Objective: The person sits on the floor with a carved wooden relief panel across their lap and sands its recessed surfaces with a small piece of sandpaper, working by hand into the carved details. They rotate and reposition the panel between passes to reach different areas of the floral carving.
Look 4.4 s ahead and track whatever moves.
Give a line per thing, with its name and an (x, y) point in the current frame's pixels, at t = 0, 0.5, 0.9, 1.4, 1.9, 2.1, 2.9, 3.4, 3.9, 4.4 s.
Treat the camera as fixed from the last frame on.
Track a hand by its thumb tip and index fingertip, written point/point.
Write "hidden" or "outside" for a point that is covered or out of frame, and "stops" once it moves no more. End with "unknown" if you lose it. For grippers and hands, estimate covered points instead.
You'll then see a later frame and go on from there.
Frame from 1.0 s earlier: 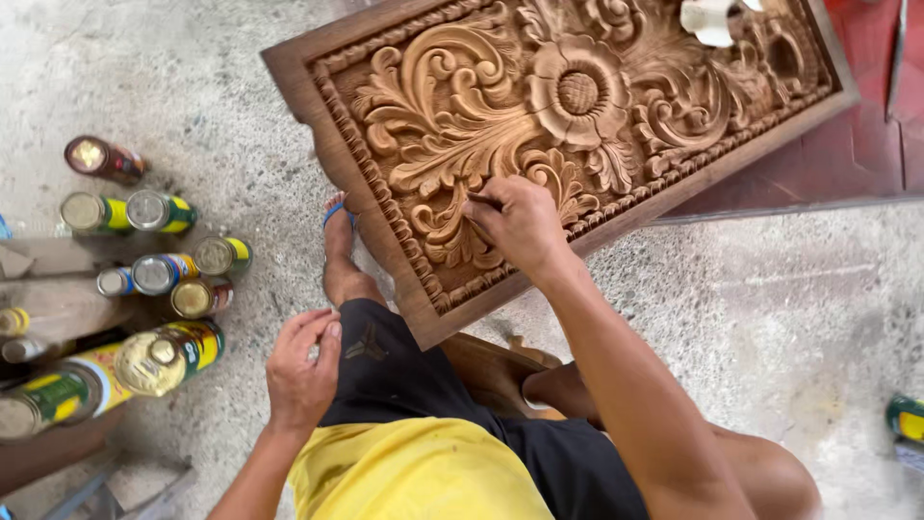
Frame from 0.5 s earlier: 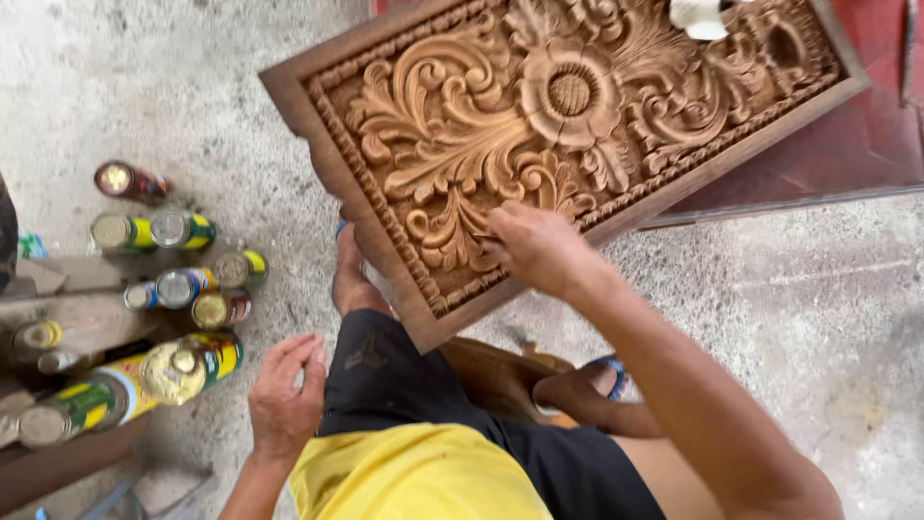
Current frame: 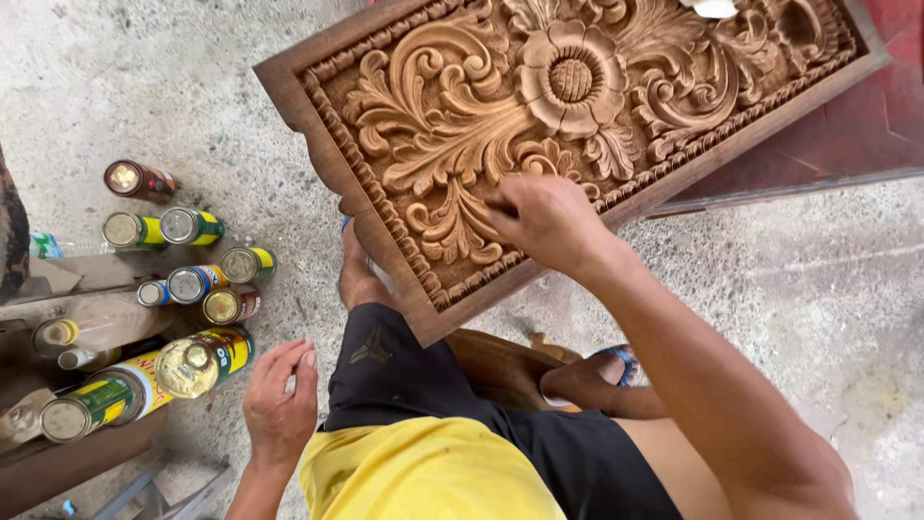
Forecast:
carved wooden relief panel: (573, 92) (573, 92) (573, 92) (573, 92) (573, 92) (573, 92) (573, 92) (575, 87) (524, 110) (519, 110)
small folded brown sandpaper: (500, 207) (607, 203) (646, 276) (668, 273) (627, 324) (586, 307) (478, 296) (426, 251) (420, 207) (482, 200)
left hand: (313, 356)/(312, 344) (330, 351)/(323, 330) (449, 276)/(482, 250) (513, 231)/(502, 223) (602, 343)/(600, 292) (564, 312)/(564, 301) (497, 296)/(500, 285) (433, 257)/(430, 244) (439, 217)/(432, 208) (497, 212)/(485, 204)
right hand: (488, 217)/(504, 216) (599, 213)/(609, 207) (640, 286)/(643, 277) (660, 286)/(665, 275) (627, 338)/(623, 315) (599, 338)/(605, 312) (598, 301)/(595, 244) (628, 225)/(654, 162) (583, 152)/(619, 119) (581, 148)/(613, 117)

